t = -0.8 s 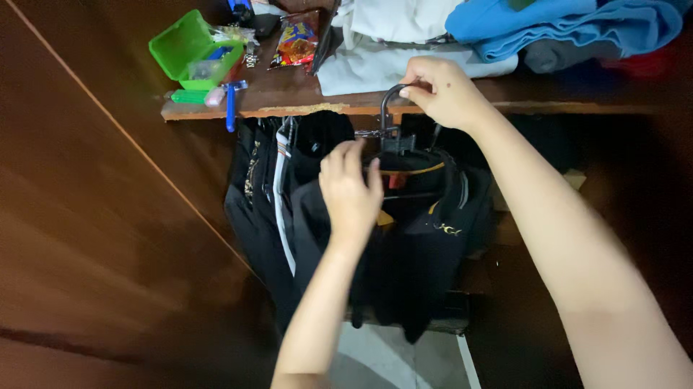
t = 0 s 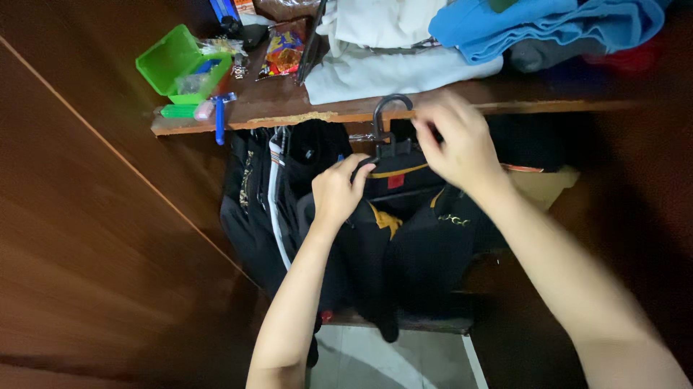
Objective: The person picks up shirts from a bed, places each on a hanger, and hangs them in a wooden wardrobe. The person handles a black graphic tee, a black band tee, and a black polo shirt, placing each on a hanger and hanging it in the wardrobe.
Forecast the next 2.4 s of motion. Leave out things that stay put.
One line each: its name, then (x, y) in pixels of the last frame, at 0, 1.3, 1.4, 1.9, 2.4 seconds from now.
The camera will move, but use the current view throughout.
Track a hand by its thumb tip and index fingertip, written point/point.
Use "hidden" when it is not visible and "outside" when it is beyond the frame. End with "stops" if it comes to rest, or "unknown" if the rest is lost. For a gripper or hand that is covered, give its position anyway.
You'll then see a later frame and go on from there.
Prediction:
black polo shirt: (403, 240) (407, 238) (404, 240) (402, 257) (416, 257)
black plastic hanger: (394, 152) (379, 143) (372, 145) (392, 167) (414, 135)
left hand: (372, 164)/(367, 159) (356, 159)/(351, 152) (350, 161)/(346, 154) (359, 163)/(359, 160) (355, 155)/(354, 141)
right hand: (418, 125)/(425, 116) (421, 180)/(422, 171) (441, 166)/(437, 160) (378, 118)/(367, 113) (406, 78)/(402, 74)

